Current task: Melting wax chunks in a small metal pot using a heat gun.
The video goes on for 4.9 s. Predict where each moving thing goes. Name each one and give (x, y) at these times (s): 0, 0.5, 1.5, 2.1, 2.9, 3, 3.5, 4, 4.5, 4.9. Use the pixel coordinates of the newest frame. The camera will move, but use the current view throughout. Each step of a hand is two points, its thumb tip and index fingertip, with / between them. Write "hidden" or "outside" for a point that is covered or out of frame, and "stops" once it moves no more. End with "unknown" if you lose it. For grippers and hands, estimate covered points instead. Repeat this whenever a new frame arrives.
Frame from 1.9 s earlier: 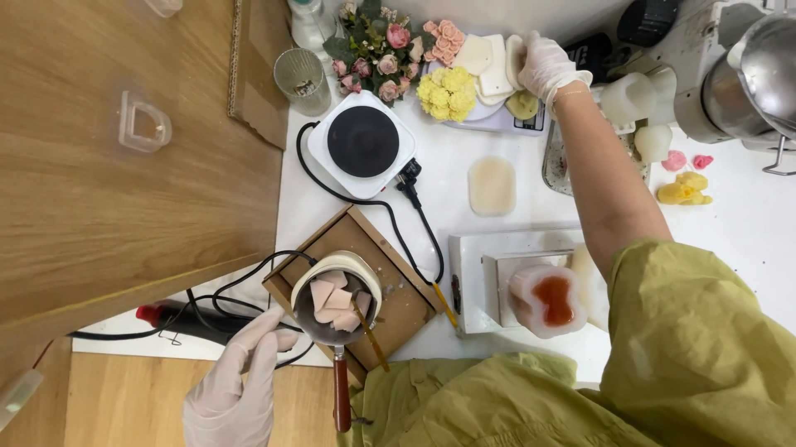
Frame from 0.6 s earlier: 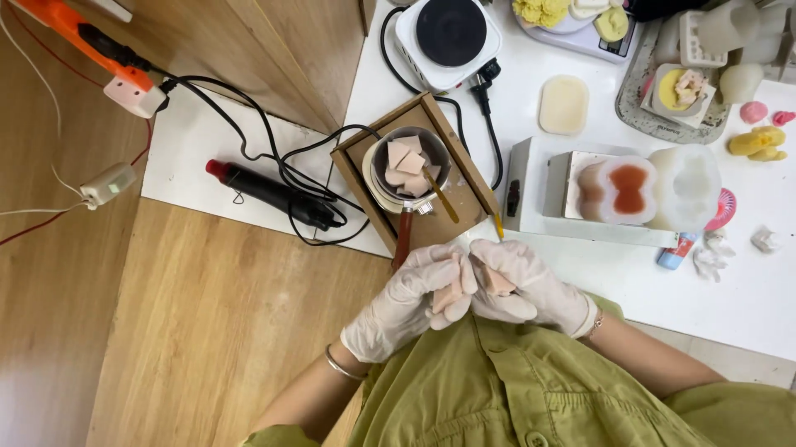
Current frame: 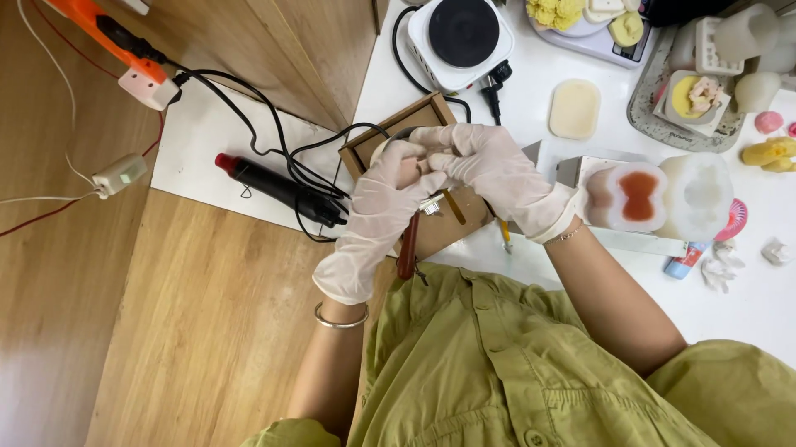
pink wax slab: (412, 171) (407, 161) (399, 141) (425, 94) hidden hidden hidden (431, 151) (432, 119) hidden
left hand: (438, 173)/(430, 156) (411, 157)/(414, 148) (401, 133)/(400, 114) (419, 69)/(420, 104) (425, 90)/(434, 137) (419, 80)/(419, 135) (414, 86)/(394, 148) (419, 151)/(424, 142) (416, 137)/(420, 115) (476, 89)/(474, 59)
right hand: (437, 150)/(423, 136) (423, 145)/(418, 133) (433, 117)/(425, 111) (408, 108)/(424, 111) (436, 129)/(426, 146) (438, 124)/(432, 144) (469, 116)/(491, 141) (607, 33)/(605, 18) outside outside

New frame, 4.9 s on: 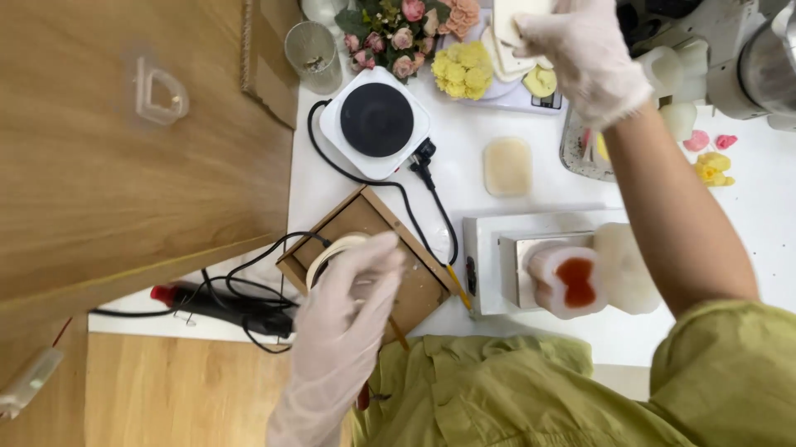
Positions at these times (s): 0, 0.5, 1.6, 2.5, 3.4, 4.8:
white wax slab: (520, 20) (446, 324) (337, 383) (305, 379) outside (294, 365)
left hand: (398, 279)/(391, 239) (424, 298)/(432, 297) (307, 358)/(325, 356) (263, 340)/(286, 349) (332, 384)/(362, 412) (255, 362)/(269, 328)
right hand: (517, 18)/outside (455, 311)/(461, 300) (390, 322)/(420, 314) (355, 221)/(367, 212) (381, 445)/(350, 442) (392, 318)/(394, 296)

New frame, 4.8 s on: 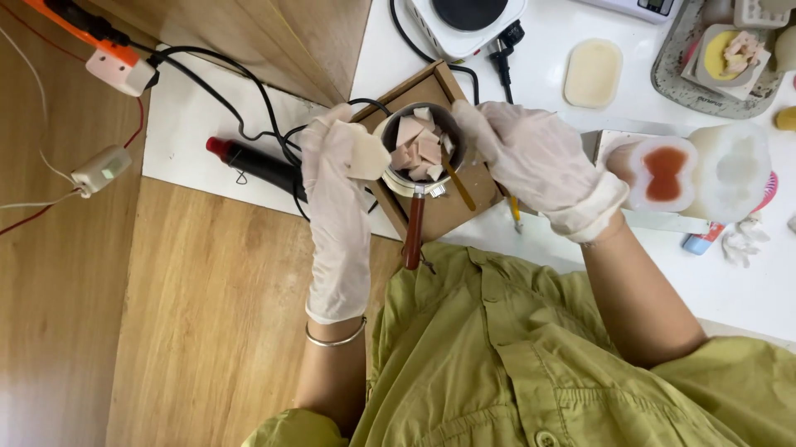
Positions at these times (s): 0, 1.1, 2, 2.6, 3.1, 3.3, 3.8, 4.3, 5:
black heat gun with red nozzle: (265, 168) (265, 168) (245, 198) (179, 283) (300, 151) (310, 143) (325, 141) (330, 142) (332, 145)
gold stirring spoon: (458, 184) (458, 184) (458, 184) (439, 179) (437, 172) (436, 168) (432, 159) (442, 152) (444, 152)
left hand: (335, 128)/(347, 113) (305, 212)/(289, 194) (268, 206)/(253, 183) (28, 346)/(49, 288) (260, 109)/(245, 101) (301, 97)/(274, 84) (340, 96)/(308, 76) (342, 101)/(306, 80) (345, 104)/(308, 81)
right hand: (463, 137)/(468, 120) outside (508, 218)/(496, 209) (434, 219)/(427, 157) (433, 154)/(429, 135) (435, 141)/(422, 133) (469, 170)/(452, 151) (488, 176)/(468, 149) (498, 180)/(474, 150)

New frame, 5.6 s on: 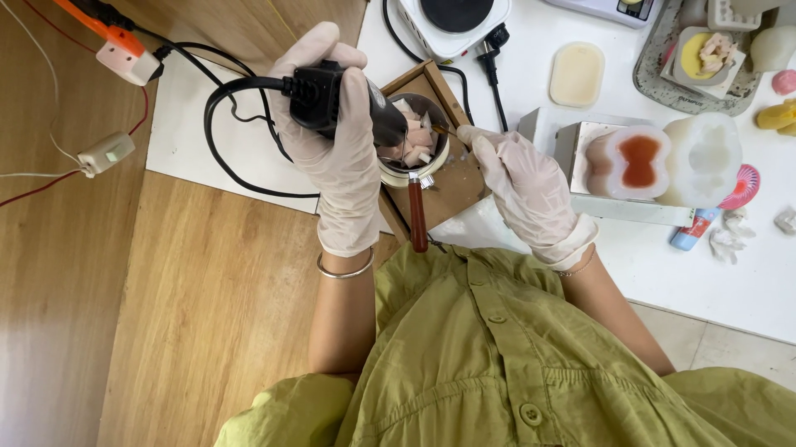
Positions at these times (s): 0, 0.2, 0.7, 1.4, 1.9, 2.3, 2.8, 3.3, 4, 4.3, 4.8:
black heat gun with red nozzle: (348, 106) (346, 106) (346, 104) (341, 105) (341, 105) (339, 103) (326, 105) stops
gold stirring spoon: (448, 130) (447, 133) (440, 127) (438, 134) (428, 132) (416, 146) (431, 125) (430, 124) (421, 123) (426, 109) (431, 111)
left hand: (357, 70)/(325, 46) (356, 69)/(319, 47) (357, 70)/(325, 45) (353, 68)/(318, 44) (353, 66)/(321, 42) (350, 68)/(316, 44) (333, 67)/(296, 46) (329, 70)/(291, 49) stops
right hand: (481, 149)/(465, 132) (479, 150)/(465, 135) (464, 145)/(452, 125) (470, 149)/(452, 136) (457, 157)/(448, 135) (442, 167)/(441, 160) (462, 140)/(463, 143) (453, 138)/(453, 136) (445, 133)/(469, 147) (446, 121)/(450, 123) (450, 122)/(466, 133)

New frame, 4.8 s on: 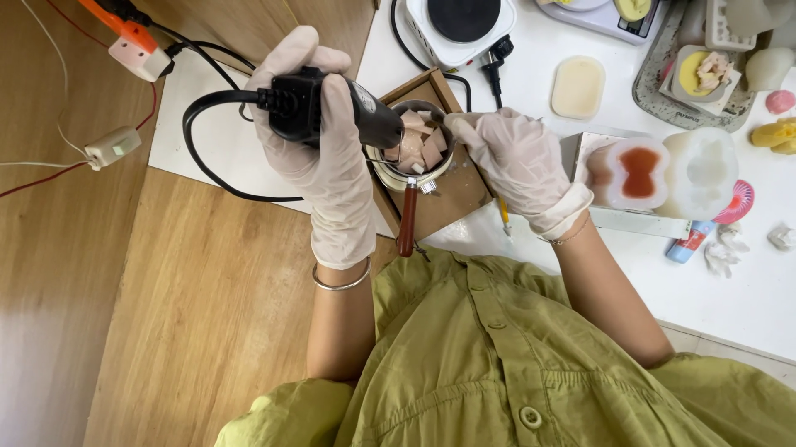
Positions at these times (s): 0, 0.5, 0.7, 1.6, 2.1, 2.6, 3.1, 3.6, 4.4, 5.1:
gold stirring spoon: (439, 119) (444, 120) (438, 121) (438, 124) (443, 128) (438, 155) (423, 170) (424, 164) (412, 162) (429, 145)
right hand: (458, 131)/(473, 142) (467, 129)/(465, 126) (461, 138)/(452, 127) (463, 136)/(448, 120) (474, 132)/(462, 121) (460, 163)/(467, 163) (460, 168)/(447, 159) (458, 180)/(440, 165) (425, 178)/(422, 164) (445, 163)/(471, 169)

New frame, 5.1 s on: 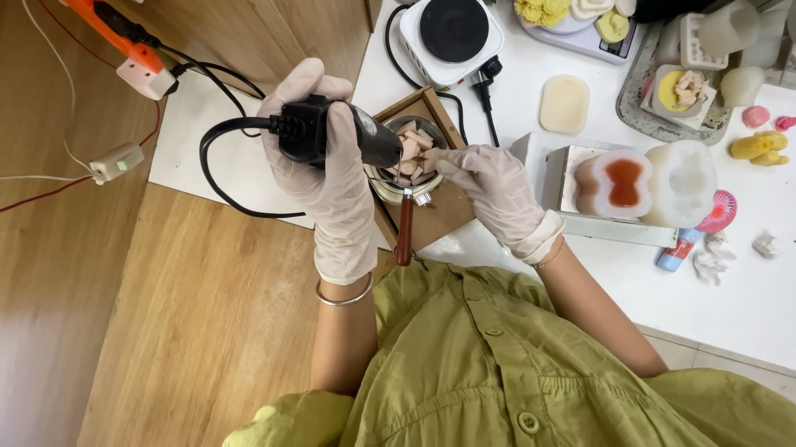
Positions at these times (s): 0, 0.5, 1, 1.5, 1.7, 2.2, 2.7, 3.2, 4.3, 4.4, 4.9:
gold stirring spoon: (423, 158) (420, 176) (427, 154) (442, 151) (464, 151) (459, 147) (465, 144) (456, 158) (454, 156) (458, 157) (468, 146)
left hand: (343, 103)/(310, 83) (349, 107)/(316, 84) (350, 109)/(318, 86) (361, 105)/(331, 85) (355, 110)/(325, 86) (344, 108)/(312, 87) (346, 107)/(314, 85) (346, 110)/(315, 89) (341, 110)/(309, 89) (338, 110)/(306, 88) (334, 113)/(302, 91)
right hand: (439, 174)/(463, 180) (434, 175)/(462, 183) (445, 164)/(454, 167) (445, 158)/(463, 166) (449, 147)/(456, 154) (458, 132)/(446, 147) (477, 127)/(456, 139) (448, 148)/(443, 160) (460, 142)/(445, 152) (464, 141)/(445, 153) (486, 128)/(466, 140)

